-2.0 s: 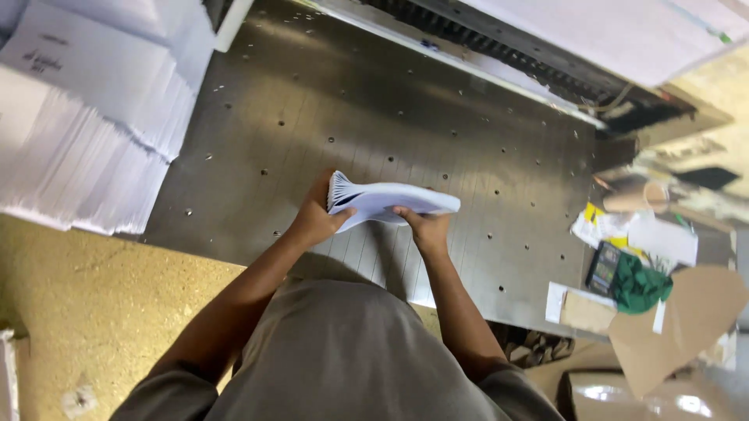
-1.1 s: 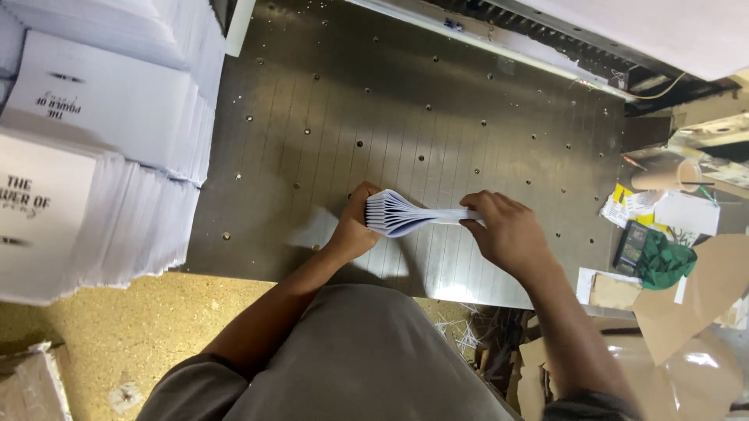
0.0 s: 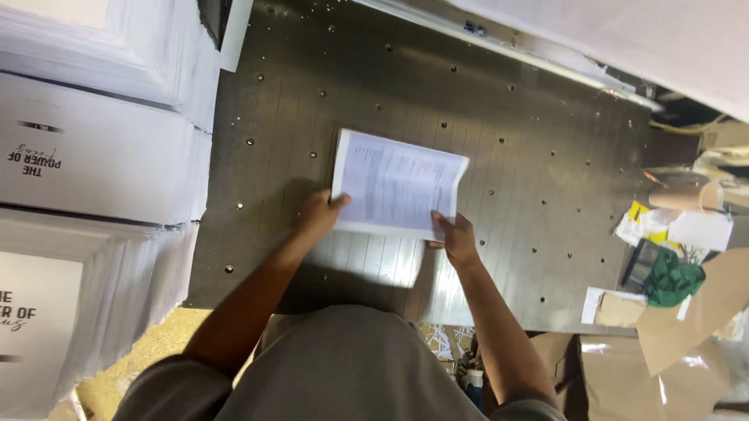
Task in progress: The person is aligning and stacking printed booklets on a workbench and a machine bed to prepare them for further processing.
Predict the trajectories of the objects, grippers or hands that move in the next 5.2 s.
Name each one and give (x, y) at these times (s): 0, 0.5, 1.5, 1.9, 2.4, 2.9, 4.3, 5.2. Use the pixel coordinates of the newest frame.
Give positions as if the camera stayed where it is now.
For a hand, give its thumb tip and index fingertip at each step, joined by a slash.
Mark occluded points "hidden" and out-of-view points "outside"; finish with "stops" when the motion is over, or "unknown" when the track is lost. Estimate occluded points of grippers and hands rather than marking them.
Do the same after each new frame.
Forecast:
stack of printed booklets: (398, 185) (418, 41) (419, 55) (414, 53) (430, 55) (411, 48) (408, 234) (458, 251)
left hand: (352, 194)/(338, 211) (372, 40)/(359, 51) (369, 49)/(353, 49) (373, 61)/(374, 79) (393, 70)/(396, 85) (367, 38)/(359, 54) (387, 217)/(372, 210) (433, 268)/(418, 247)
right hand: (438, 206)/(443, 206) (460, 73)/(465, 83) (458, 79)/(460, 89) (465, 104)/(472, 80) (487, 64)/(484, 68) (453, 99)/(456, 92) (434, 238)/(433, 236) (462, 261)/(481, 240)

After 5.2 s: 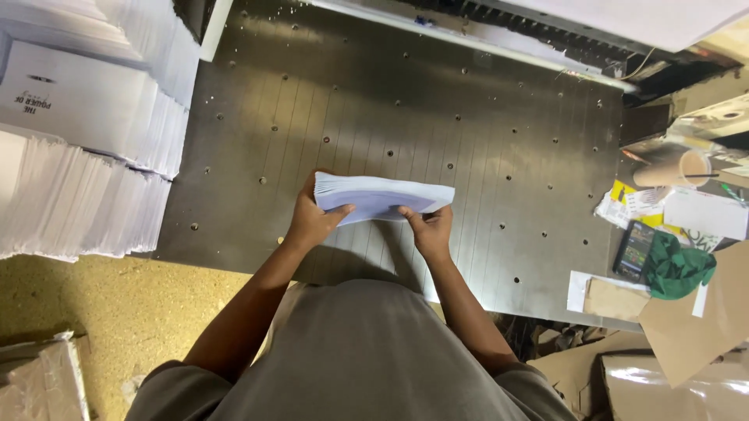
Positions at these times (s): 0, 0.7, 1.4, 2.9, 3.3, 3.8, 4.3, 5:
stack of printed booklets: (384, 196) (385, 197) (367, 171) (345, 179) (345, 178) (357, 183) (346, 178) (354, 179)
printed booklet: hidden hidden hidden (464, 152) (420, 178) (424, 119) (424, 119) hidden
printed booklet: hidden hidden hidden hidden hidden hidden (396, 152) (428, 124)
left hand: (354, 206)/(337, 185) (356, 200)/(341, 183) (372, 203)/(358, 181) (350, 197)/(335, 172) (349, 198)/(333, 174) (371, 198)/(351, 165) (352, 200)/(336, 169) (369, 196)/(351, 163)
right hand: (396, 212)/(414, 192) (384, 209)/(402, 195) (388, 178)/(380, 174) (500, 180)/(506, 194) (463, 196)/(472, 201) (356, 185)/(364, 177) (426, 193)/(427, 191) (368, 185)/(367, 186)

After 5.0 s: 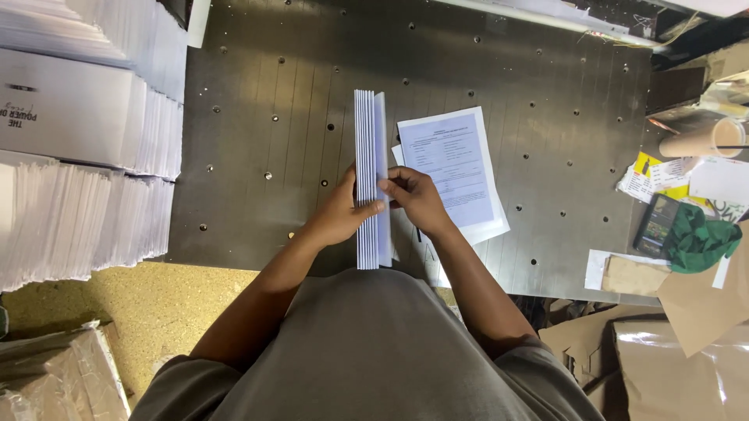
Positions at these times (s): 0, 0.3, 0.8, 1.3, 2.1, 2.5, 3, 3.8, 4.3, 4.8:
printed booklet: (383, 164) (419, 169) (435, 166) (435, 166) hidden hidden hidden hidden hidden hidden
printed booklet: hidden hidden hidden (390, 169) (430, 162) hidden hidden hidden hidden hidden
printed booklet: hidden hidden hidden hidden (387, 172) (423, 170) (448, 167) hidden hidden hidden
printed booklet: hidden hidden hidden hidden hidden hidden (394, 175) (432, 164) hidden hidden
printed booklet: hidden hidden hidden hidden hidden hidden hidden (385, 168) (422, 172) hidden
left hand: (383, 197)/(362, 159) (365, 200)/(343, 166) (393, 203)/(365, 154) (381, 202)/(350, 159) (394, 199)/(368, 160) (377, 205)/(357, 163) (387, 203)/(364, 163) (395, 202)/(373, 157) (389, 199)/(369, 160) (387, 199)/(369, 156)
right hand: (381, 180)/(380, 181) (457, 162)/(449, 163) (371, 187)/(375, 178) (396, 183)/(391, 180) (392, 183)/(388, 175) (460, 173)/(468, 149) (401, 185)/(396, 182) (384, 186)/(383, 178) (434, 173)/(441, 157) (446, 175)/(441, 180)

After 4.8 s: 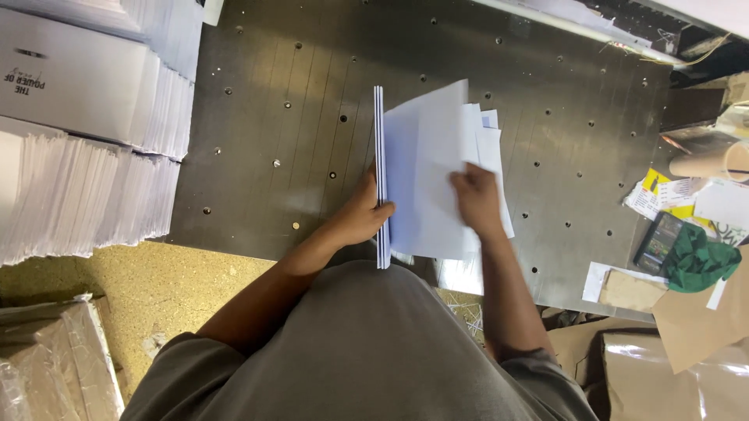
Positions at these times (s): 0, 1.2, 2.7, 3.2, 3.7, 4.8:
stack of printed booklets: (382, 175) (385, 174) (438, 177) (429, 174) (445, 177) (343, 199)
left hand: (399, 197)/(385, 151) (407, 211)/(383, 152) (406, 234)/(393, 202) (405, 200)/(389, 180) (413, 204)/(390, 182) (336, 236)/(313, 217)
right hand: (459, 177)/(453, 182) (387, 188)/(396, 172) (475, 176)/(484, 166) (531, 175)/(537, 158) (482, 182)/(508, 166) (357, 219)/(365, 203)

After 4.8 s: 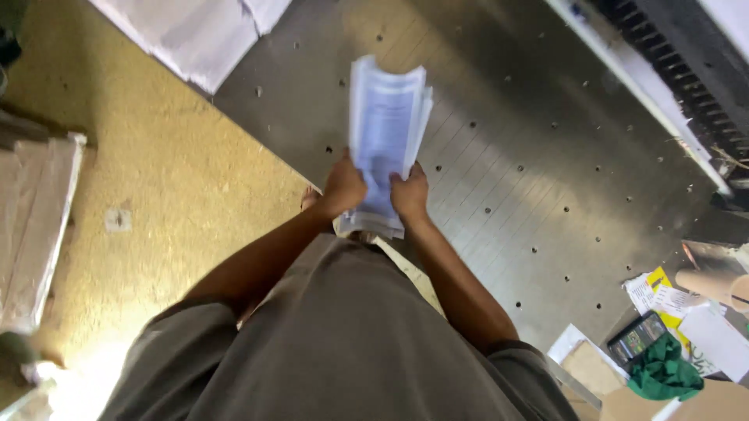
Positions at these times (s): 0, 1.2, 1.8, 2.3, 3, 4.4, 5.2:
stack of printed booklets: (386, 146) (434, 136) (422, 125) (447, 113) (449, 127) (434, 139) (430, 151)
left hand: (365, 174)/(352, 149) (398, 124)/(388, 101) (390, 113)/(391, 60) (405, 98)/(400, 76) (405, 127)/(405, 102) (390, 174)/(372, 165) (380, 165)/(376, 171)
right hand: (389, 170)/(402, 163) (439, 151)/(468, 155) (448, 137)/(463, 134) (452, 116)/(480, 123) (435, 145)/(453, 138) (476, 106)/(490, 91) (411, 147)/(417, 150)

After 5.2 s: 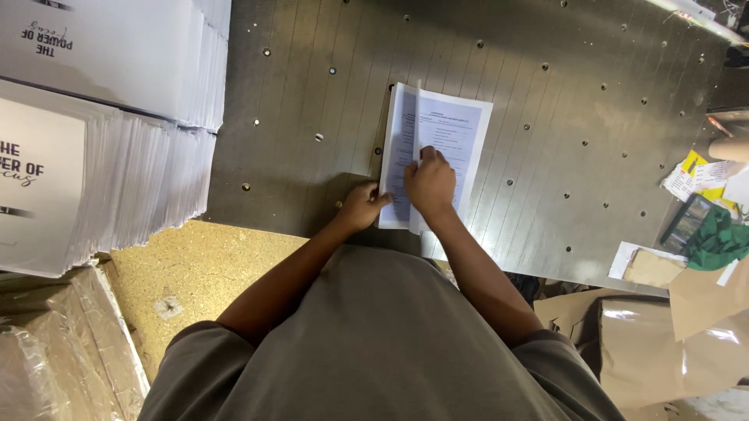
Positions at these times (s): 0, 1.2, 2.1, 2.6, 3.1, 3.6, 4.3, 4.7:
stack of printed booklets: (435, 158) (428, 174) (425, 171) (513, 123) (485, 150) (479, 152) (470, 156) (472, 152)
left hand: (393, 193)/(389, 196) (398, 196)/(384, 184) (405, 181)/(384, 161) (463, 155)/(438, 118) (455, 154)/(432, 136) (453, 160)/(435, 139) (432, 156)/(427, 143) (421, 163)/(419, 146)
right hand: (415, 164)/(421, 162) (461, 183)/(457, 175) (455, 188)/(449, 180) (513, 158)/(535, 141) (492, 163)/(519, 150) (474, 164)/(500, 145) (536, 178)/(544, 169) (539, 173)/(547, 170)

